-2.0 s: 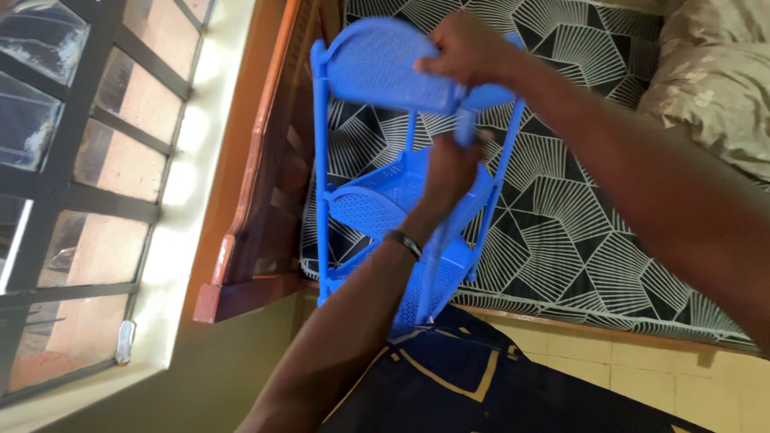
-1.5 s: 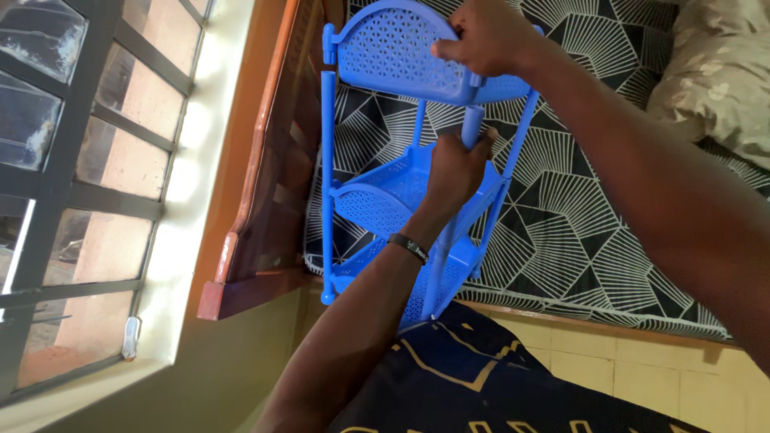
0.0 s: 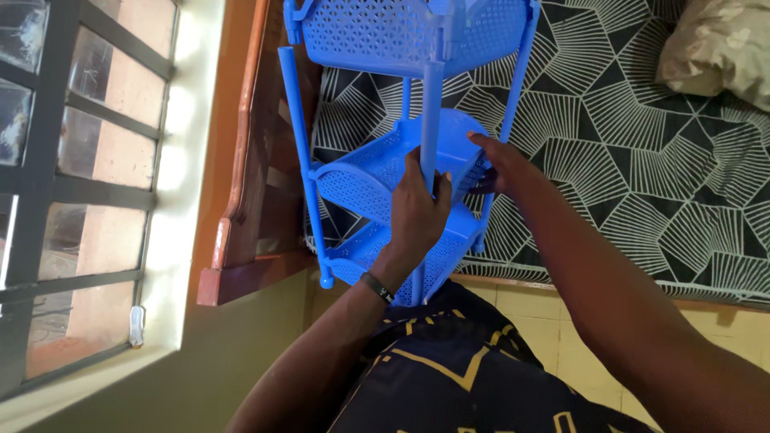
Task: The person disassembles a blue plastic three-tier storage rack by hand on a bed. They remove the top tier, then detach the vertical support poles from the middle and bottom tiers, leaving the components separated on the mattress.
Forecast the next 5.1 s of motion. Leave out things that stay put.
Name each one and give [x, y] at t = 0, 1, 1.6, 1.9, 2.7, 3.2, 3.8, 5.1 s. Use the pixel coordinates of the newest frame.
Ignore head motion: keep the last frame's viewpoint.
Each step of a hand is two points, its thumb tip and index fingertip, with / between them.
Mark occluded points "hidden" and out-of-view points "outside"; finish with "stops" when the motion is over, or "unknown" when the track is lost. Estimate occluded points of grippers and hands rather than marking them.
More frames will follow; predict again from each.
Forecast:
blue plastic tiered rack: [395, 178] [433, 139] [446, 135] [436, 132] [432, 137] [415, 135] [404, 164] [452, 160]
blue perforated basket tier: [415, 26] [456, 5] [498, 12] [476, 17] [478, 31] [512, 32] [464, 58] hidden
left hand: [448, 174]/[428, 149] [444, 129]/[437, 115] [419, 119]/[383, 92] [442, 158]/[416, 119] [455, 150]/[441, 139] [423, 118]/[404, 109] [402, 120]/[380, 136] [500, 71]/[482, 101]
right hand: [471, 136]/[471, 151] [500, 121]/[498, 124] [494, 123]/[491, 126] [478, 126]/[482, 124] [529, 157]/[539, 141] [508, 166]/[494, 156] [486, 191]/[490, 179] [434, 209]/[458, 191]

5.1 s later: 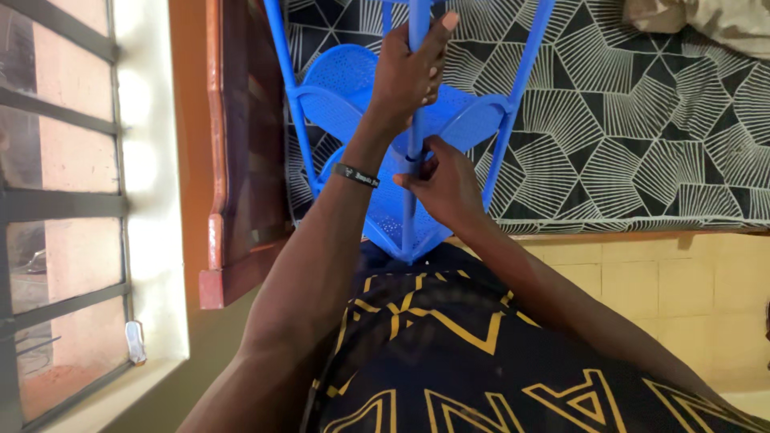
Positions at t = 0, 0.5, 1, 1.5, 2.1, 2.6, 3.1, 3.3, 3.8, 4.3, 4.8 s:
blue plastic tiered rack: [409, 126] [402, 122] [384, 128] [348, 130] [352, 138] [350, 141] [348, 142] [350, 143] [356, 148] [370, 146] [375, 145]
left hand: [452, 20]/[436, 57] [432, 21]/[419, 60] [398, 40]/[393, 66] [367, 59]/[370, 86] [371, 52]/[370, 56] [395, 65]/[390, 76] [418, 79]/[395, 85] [391, 69]/[392, 72] [406, 72]/[403, 81] [449, 70]/[435, 80] [465, 86]/[462, 96]
right hand: [395, 182]/[419, 160] [390, 183]/[415, 158] [391, 182]/[402, 140] outside outside outside outside outside outside outside outside

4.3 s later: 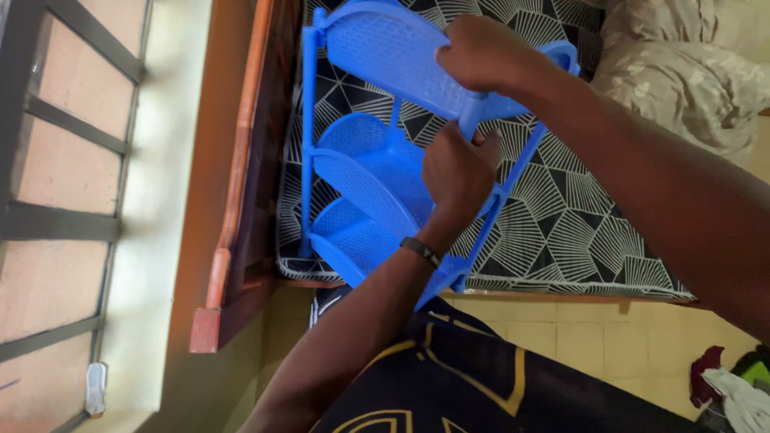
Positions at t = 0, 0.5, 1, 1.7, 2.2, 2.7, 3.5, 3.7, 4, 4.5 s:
blue plastic tiered rack: [399, 186] [404, 186] [405, 185] [409, 181] [416, 185] [420, 182] [423, 187] [417, 183] [413, 177] [412, 174]
blue perforated basket tier: [433, 60] [438, 63] [447, 63] [448, 53] [471, 58] [471, 51] [475, 59] [460, 52] [453, 44] [456, 57]
left hand: [490, 133]/[472, 139] [491, 147]/[486, 155] [488, 149]/[483, 157] [479, 145]/[471, 152] [476, 143]/[471, 146] [484, 153]/[476, 160] [494, 161]/[482, 169] [496, 151]/[482, 155] [488, 124]/[470, 133] [492, 126]/[483, 134]
right hand: [442, 51]/[461, 56] [446, 64]/[461, 69] [481, 56]/[497, 76] [478, 55]/[500, 74] [485, 50]/[498, 84] [501, 49]/[511, 85] [504, 54]/[515, 89] [482, 54]/[504, 77] [454, 30]/[488, 63] [460, 44]/[489, 69]

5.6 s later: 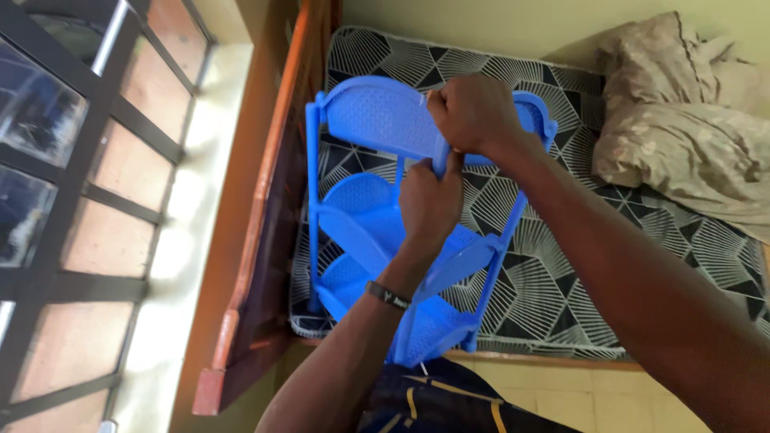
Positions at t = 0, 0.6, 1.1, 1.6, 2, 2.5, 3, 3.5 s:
blue perforated basket tier: [427, 120] [431, 120] [431, 126] [429, 127] [430, 124] [438, 126] [435, 129] [443, 128]
left hand: [458, 154]/[444, 181] [451, 165]/[440, 185] [452, 173]/[437, 200] [445, 180]/[439, 203] [446, 182]/[439, 196] [456, 186]/[449, 198] [469, 198]/[458, 218] [478, 199]/[464, 220]
right hand: [430, 97]/[454, 120] [418, 98]/[442, 122] [417, 116]/[444, 132] [415, 118]/[441, 132] [426, 110]/[449, 133] [449, 110]/[463, 144] [459, 119]/[469, 141] [470, 117]/[475, 140]

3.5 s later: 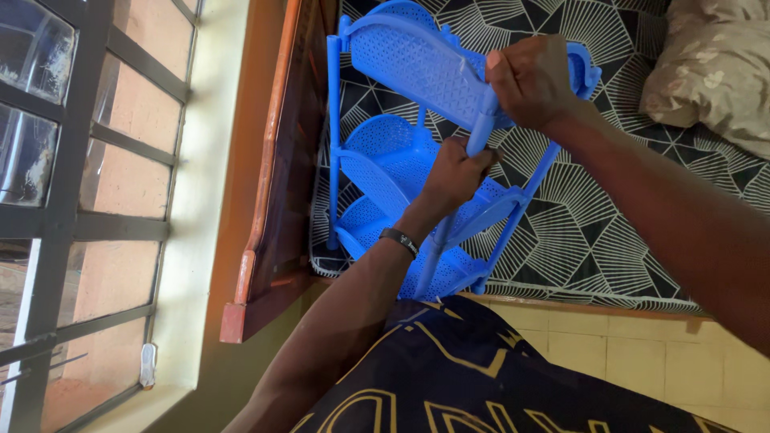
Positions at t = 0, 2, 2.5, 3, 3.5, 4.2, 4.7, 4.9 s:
blue plastic tiered rack: [421, 190] [420, 179] [425, 177] [453, 158] [440, 151] [411, 176] [405, 174] [398, 176]
blue perforated basket tier: [460, 70] hidden [459, 60] [534, 45] [491, 30] [466, 53] [451, 55] [441, 50]
left hand: [496, 151]/[480, 174] [435, 179]/[427, 195] [455, 167]/[443, 177] [483, 116]/[465, 118] [398, 78]/[390, 89] [493, 118]/[458, 116] [510, 127]/[496, 143] [498, 124]/[489, 149]

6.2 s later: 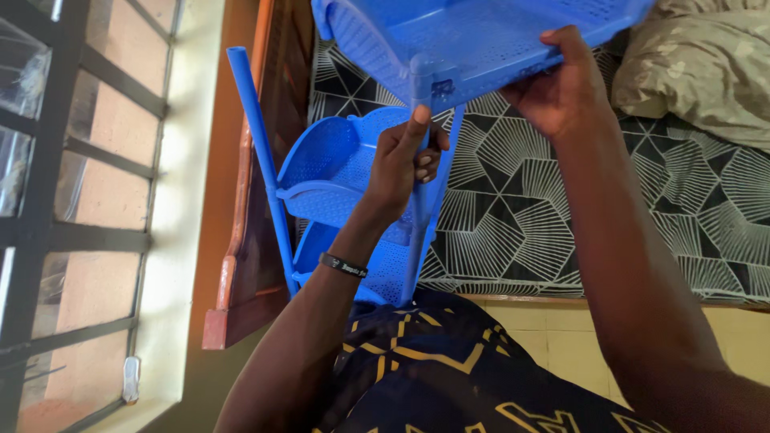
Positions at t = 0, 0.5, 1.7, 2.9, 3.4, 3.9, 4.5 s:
blue plastic tiered rack: [359, 180] [352, 184] [348, 189] [343, 189] stops
blue perforated basket tier: [481, 36] [567, 53] [579, 97] [576, 103] [600, 134] [570, 99] [586, 118]
left hand: [418, 111]/[442, 151] [409, 112]/[426, 150] [430, 114]/[443, 160] [428, 111]/[443, 158] [432, 118]/[433, 141] [425, 119]/[434, 154] [410, 118]/[421, 152]
right hand: [549, 35]/[528, 26] [594, 69]/[589, 69] [469, 118]/[497, 119] [461, 106]/[487, 120] [455, 111]/[483, 129] [459, 111]/[478, 111] [436, 109]/[463, 123]

